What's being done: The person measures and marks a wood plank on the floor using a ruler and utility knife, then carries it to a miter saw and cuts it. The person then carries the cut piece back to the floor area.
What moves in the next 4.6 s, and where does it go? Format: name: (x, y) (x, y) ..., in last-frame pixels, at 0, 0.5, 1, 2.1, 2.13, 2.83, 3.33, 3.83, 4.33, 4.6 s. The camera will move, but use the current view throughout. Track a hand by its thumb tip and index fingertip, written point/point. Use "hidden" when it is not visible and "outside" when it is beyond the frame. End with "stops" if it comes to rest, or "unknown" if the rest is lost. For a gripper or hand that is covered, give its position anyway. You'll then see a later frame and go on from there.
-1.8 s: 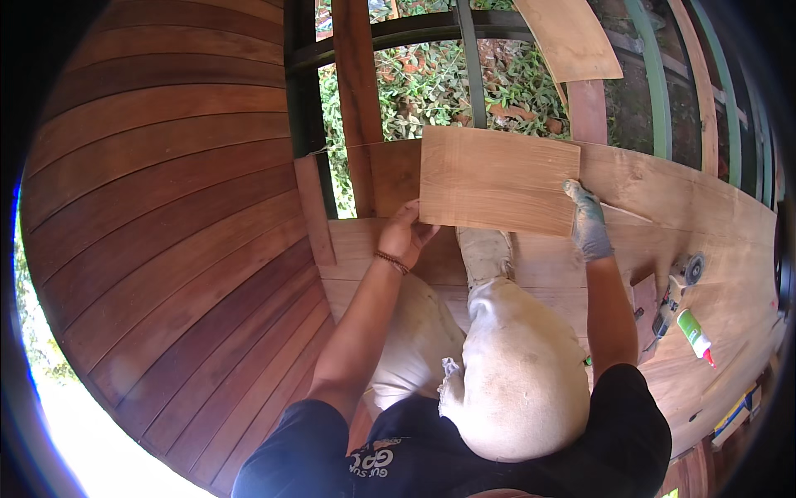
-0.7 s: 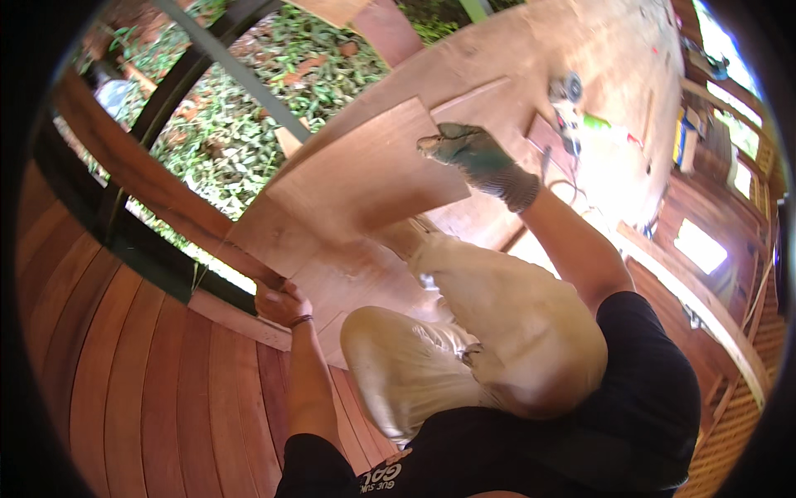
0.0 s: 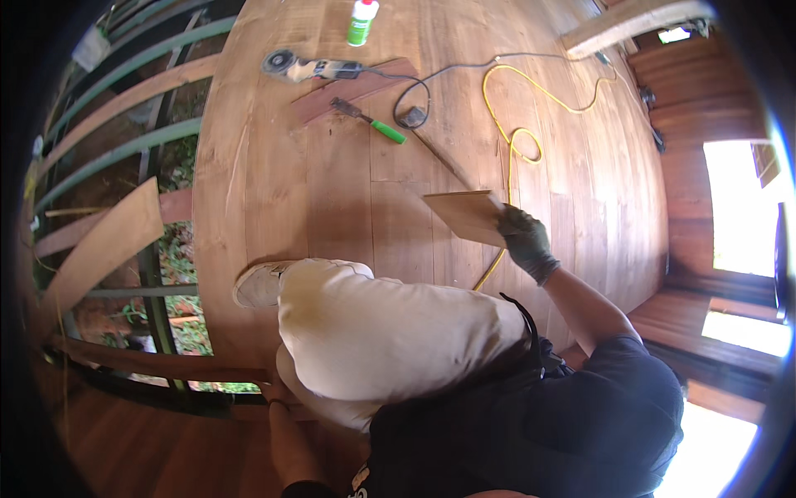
short rectangular wood plank: (468, 215) (509, 242) (497, 245) (492, 250) (493, 252) (423, 128) (290, 242) (209, 231) (630, 381) (701, 274)
left hand: (264, 367)/(259, 375) (321, 328)/(299, 309) (234, 382)/(230, 372) (236, 418)/(230, 412) (236, 420)/(230, 415) (246, 360)/(236, 344) (252, 302)/(255, 291) (179, 332)/(187, 319) outside/(379, 456) (641, 344)/(585, 301)
right hand: (501, 228)/(495, 218) (526, 247)/(518, 245) (509, 262)/(503, 258) (513, 266)/(509, 265) (514, 267)/(510, 267) (523, 122)/(496, 112) (331, 176)/(318, 176) (245, 126)/(239, 124) (736, 286)/(703, 236) (734, 236)/(718, 219)

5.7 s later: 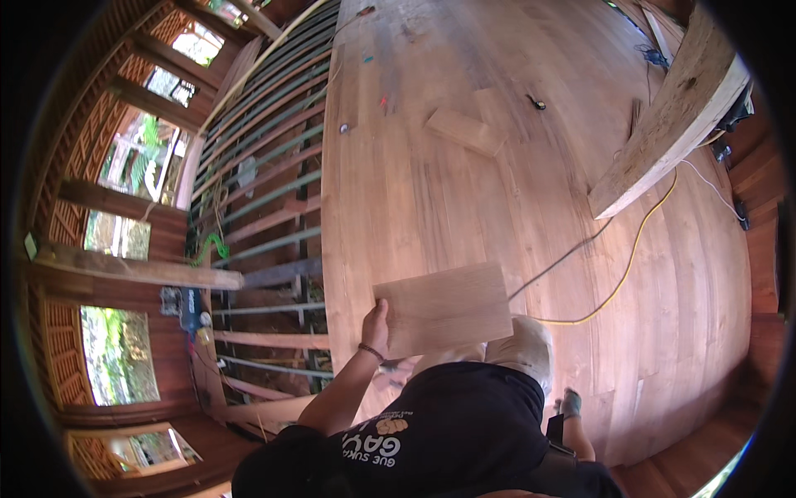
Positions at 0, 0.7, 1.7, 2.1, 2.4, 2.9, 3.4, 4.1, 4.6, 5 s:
short rectangular wood plank: (443, 309) (486, 139) outside outside outside (337, 1) (358, 27) (364, 36) (371, 40) (373, 47)
left hand: (382, 301)/(391, 301) (429, 140)/(439, 159) (375, 20)/(388, 20) outside/(358, 5) (347, 6)/(352, 10) (330, 12)/(335, 16) (358, 33)/(359, 39) (365, 41)/(366, 47) (370, 47)/(371, 53) (378, 59)/(378, 62)
right hand: (568, 386)/(563, 389) (581, 199)/(575, 209) outside outside outside outside (384, 16)/(386, 17) (382, 31)/(384, 31) (365, 28)/(367, 28) (349, 39)/(350, 40)

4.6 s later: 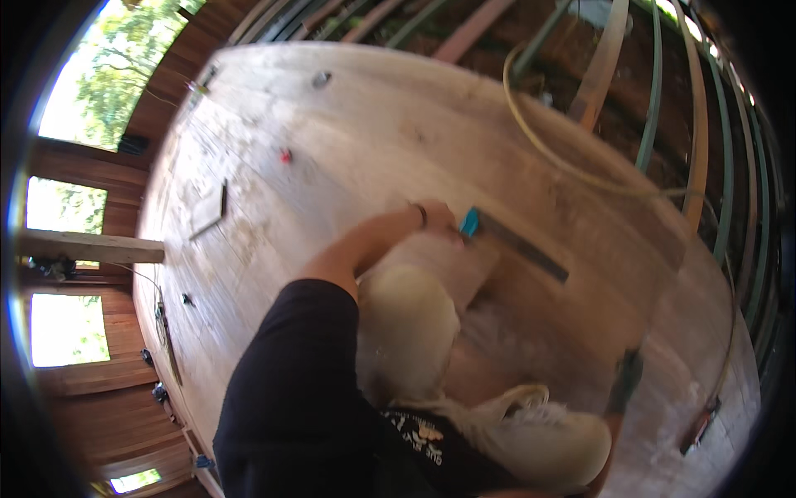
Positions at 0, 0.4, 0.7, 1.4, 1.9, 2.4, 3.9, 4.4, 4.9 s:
short rectangular wood plank: (454, 268) (429, 247) (430, 246) (363, 231) (379, 221) (406, 218) stops
steel try square with teal handle: (510, 239) (510, 239) (510, 239) (510, 239) (526, 243) (531, 241) (419, 200) (441, 209) (441, 209)
slim blue marking pen: hidden (571, 199) (462, 223) (448, 226) (473, 222) (477, 222) (460, 195) (482, 206) (476, 209)
left hand: (460, 247)/(447, 233) (370, 217)/(364, 209) (372, 241)/(368, 235) (304, 239)/(309, 239) (336, 242)/(338, 239) (354, 227)/(359, 226) (410, 182)/(424, 179) (413, 221)/(405, 202) (415, 224)/(406, 198)
right hand: (630, 349)/(626, 354) (581, 220)/(580, 224) (471, 231)/(478, 221) (450, 235)/(462, 217) (459, 238)/(486, 235) (469, 235)/(488, 242) (446, 211)/(442, 220) (474, 222)/(475, 225) (471, 219)/(482, 235)

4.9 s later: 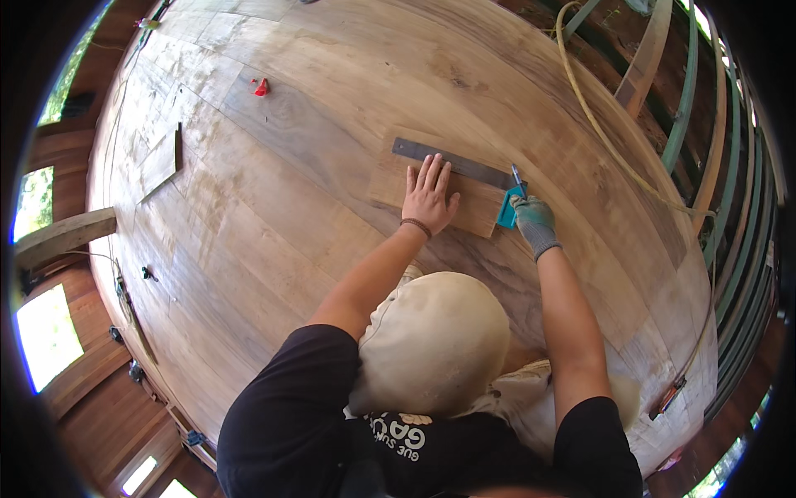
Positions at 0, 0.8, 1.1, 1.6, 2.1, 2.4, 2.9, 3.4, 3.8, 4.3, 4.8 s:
steel try square with teal handle: (463, 166) (469, 166) (465, 166) (463, 166) (448, 161) (482, 172) (491, 171) (492, 171) (499, 174) (463, 165) (468, 166)
slim blue marking pen: (519, 182) (532, 188) (526, 185) (559, 191) (519, 166) (451, 142) (432, 132) (420, 132) (418, 139) (529, 198) (527, 201)
left hand: (456, 195)/(447, 162) (457, 193)/(449, 161) (457, 194)/(459, 166) (458, 194)/(459, 166) (449, 188)/(443, 159) (451, 189)/(441, 162) (454, 190)/(447, 166) (455, 189)/(447, 166) (453, 190)/(446, 165) (446, 190)/(440, 160) (412, 195)/(385, 167)
right hand: (514, 193)/(521, 210) (516, 199)/(516, 207) (519, 197)/(523, 213) (546, 188)/(532, 192) (482, 156)/(479, 151) (419, 147)/(420, 139) (406, 137)/(409, 131) (402, 138)/(405, 134) (399, 147)/(403, 139) (515, 197)/(533, 184) (517, 200)/(542, 188)

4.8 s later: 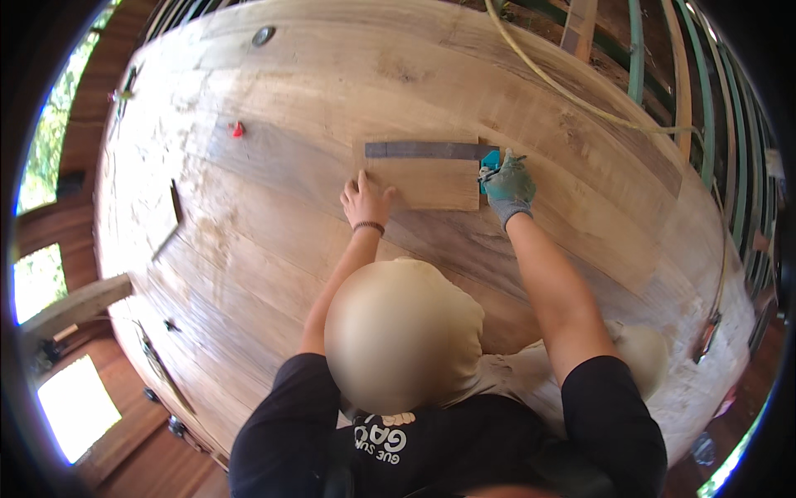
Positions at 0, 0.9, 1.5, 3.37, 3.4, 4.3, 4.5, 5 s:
short rectangular wood plank: (423, 173) (432, 183) (430, 191) stops
steel try square with teal handle: (435, 151) (448, 160) (447, 163) (507, 162) (506, 162) (502, 154) (502, 154) (489, 153)
slim blue marking pen: (501, 168) (499, 152) (517, 159) (488, 210) stops
left hand: (391, 191)/(361, 171) (393, 226)/(390, 222) (387, 219)/(380, 213) (470, 231)/(482, 189) (470, 232)/(481, 189) (472, 232)/(486, 185) stops
right hand: (491, 169)/(512, 152) (498, 153)/(505, 134) (503, 163)/(503, 155) (495, 214)/(499, 207) (494, 215)/(498, 207) (501, 211)/(504, 204) stops

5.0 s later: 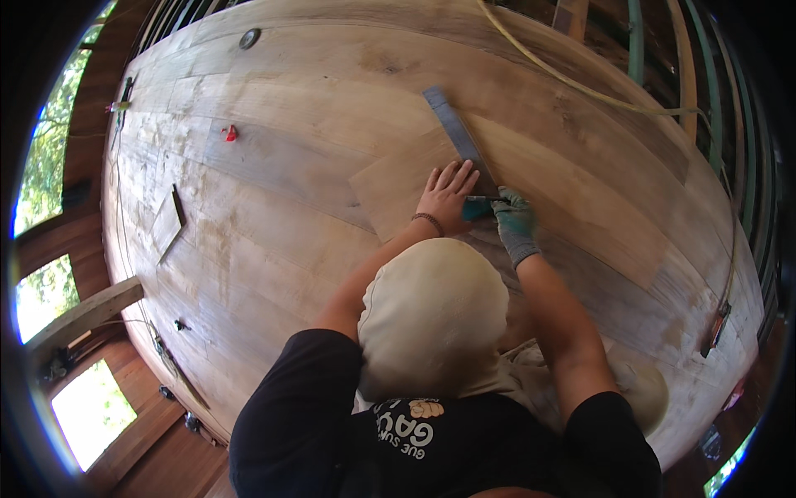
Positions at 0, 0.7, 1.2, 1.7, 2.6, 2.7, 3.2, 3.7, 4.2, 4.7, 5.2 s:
steel try square with teal handle: (464, 146) (485, 143) (503, 138) (482, 141) (560, 161) (560, 161) (560, 161) (560, 161) hidden hidden hidden
slim blue marking pen: (486, 198) (484, 197) (481, 198) (484, 199) (564, 245) (565, 245) hidden hidden hidden hidden hidden
left hand: (468, 223)/(477, 172) (470, 222)/(479, 172) (468, 222)/(479, 172) (472, 221)/(487, 190) (408, 171)/(392, 158) (408, 174)/(395, 163) (320, 178)/(299, 151) unknown
right hand: (495, 202)/(496, 190) (498, 201)/(500, 190) (498, 201)/(499, 190) (501, 199)/(504, 188) (578, 249)/(581, 250) (576, 252)/(580, 254) (613, 289)/(618, 280) unknown

